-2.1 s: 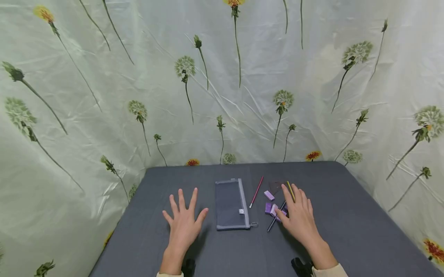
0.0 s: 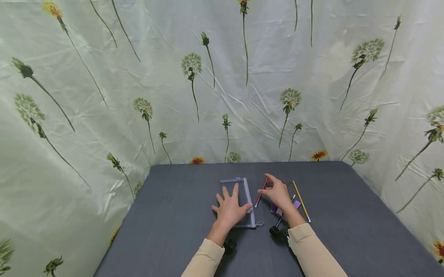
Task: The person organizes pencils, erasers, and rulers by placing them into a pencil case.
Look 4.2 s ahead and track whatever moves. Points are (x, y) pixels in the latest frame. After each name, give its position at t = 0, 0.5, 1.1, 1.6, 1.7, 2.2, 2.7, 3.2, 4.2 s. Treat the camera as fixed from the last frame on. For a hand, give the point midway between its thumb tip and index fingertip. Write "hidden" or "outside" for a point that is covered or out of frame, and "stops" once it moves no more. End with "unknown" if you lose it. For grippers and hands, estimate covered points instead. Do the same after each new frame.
gray mesh zip pencil case: (238, 202) (238, 202) (238, 201) (237, 201) (237, 201) (237, 198) (240, 196) (246, 193) hidden
red pencil: (262, 192) (261, 192) (266, 192) (267, 191) (267, 191) (267, 188) (267, 187) (265, 185) (255, 184)
left hand: (242, 194) (245, 199) (248, 200) (248, 201) (247, 201) (246, 195) (244, 190) (244, 186) unknown
right hand: (261, 182) (259, 185) (264, 184) (266, 184) (267, 184) (266, 184) (265, 184) (262, 181) (251, 181)

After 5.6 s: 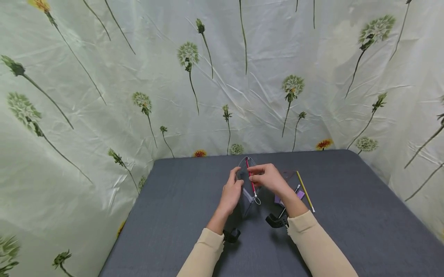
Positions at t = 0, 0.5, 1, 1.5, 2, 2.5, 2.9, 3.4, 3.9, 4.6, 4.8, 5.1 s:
gray mesh zip pencil case: (247, 188) (246, 188) (244, 188) (244, 187) (243, 187) (240, 186) (241, 187) (238, 187) stops
red pencil: (251, 178) (248, 178) (245, 179) (241, 177) (233, 185) stops
left hand: (239, 173) (237, 172) (236, 173) (234, 172) (233, 172) (229, 173) (230, 172) (227, 174) stops
right hand: (247, 174) (244, 175) (243, 176) (243, 176) (244, 174) (252, 170) (260, 165) (274, 160) (293, 169) (304, 181) (305, 183) (303, 186)

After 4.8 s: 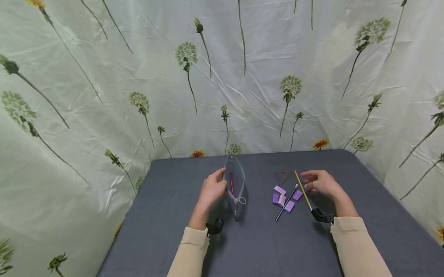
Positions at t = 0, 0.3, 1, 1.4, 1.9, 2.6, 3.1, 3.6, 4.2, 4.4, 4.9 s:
yellow pencil: (303, 191) (303, 191) (305, 189) (306, 191) (307, 192) (309, 188) (303, 182) (293, 178) (275, 177) (268, 176) (246, 169)
right hand: (303, 182) (301, 186) (299, 186) (301, 188) (301, 188) (305, 185) (299, 178) (290, 175) (272, 175) (263, 174) (242, 168)

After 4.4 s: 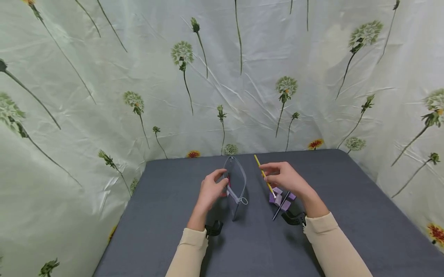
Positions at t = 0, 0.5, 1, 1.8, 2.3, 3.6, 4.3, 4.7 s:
yellow pencil: (265, 176) (243, 170) (239, 175) (237, 176) (235, 176) (229, 183) stops
right hand: (260, 174) (239, 168) (233, 171) (232, 173) (229, 174) (235, 171) (248, 165) (262, 179)

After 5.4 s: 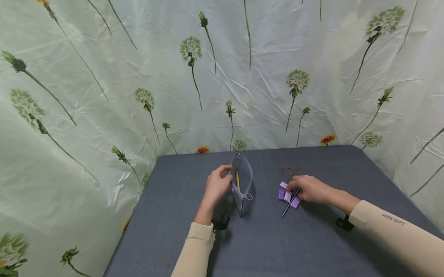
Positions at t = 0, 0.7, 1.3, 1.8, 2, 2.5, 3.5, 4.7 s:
dark blue pencil: (291, 201) (293, 201) (291, 201) (291, 200) (291, 196) (288, 185) (276, 185) (248, 171)
right hand: (293, 194) (292, 187) (293, 189) (295, 189) (297, 192) (292, 189) (273, 182) (243, 168)

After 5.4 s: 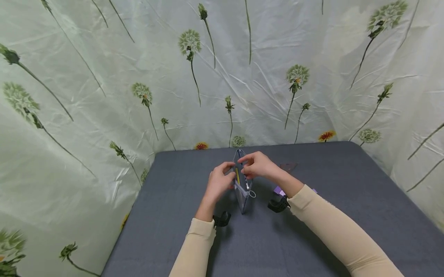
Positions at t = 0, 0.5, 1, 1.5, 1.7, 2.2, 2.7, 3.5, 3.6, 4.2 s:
dark blue pencil: (243, 170) (243, 171) (241, 172) (238, 178) stops
right hand: (239, 167) (237, 170) (237, 171) (246, 157) (252, 152) (266, 156) (278, 162) (282, 168) stops

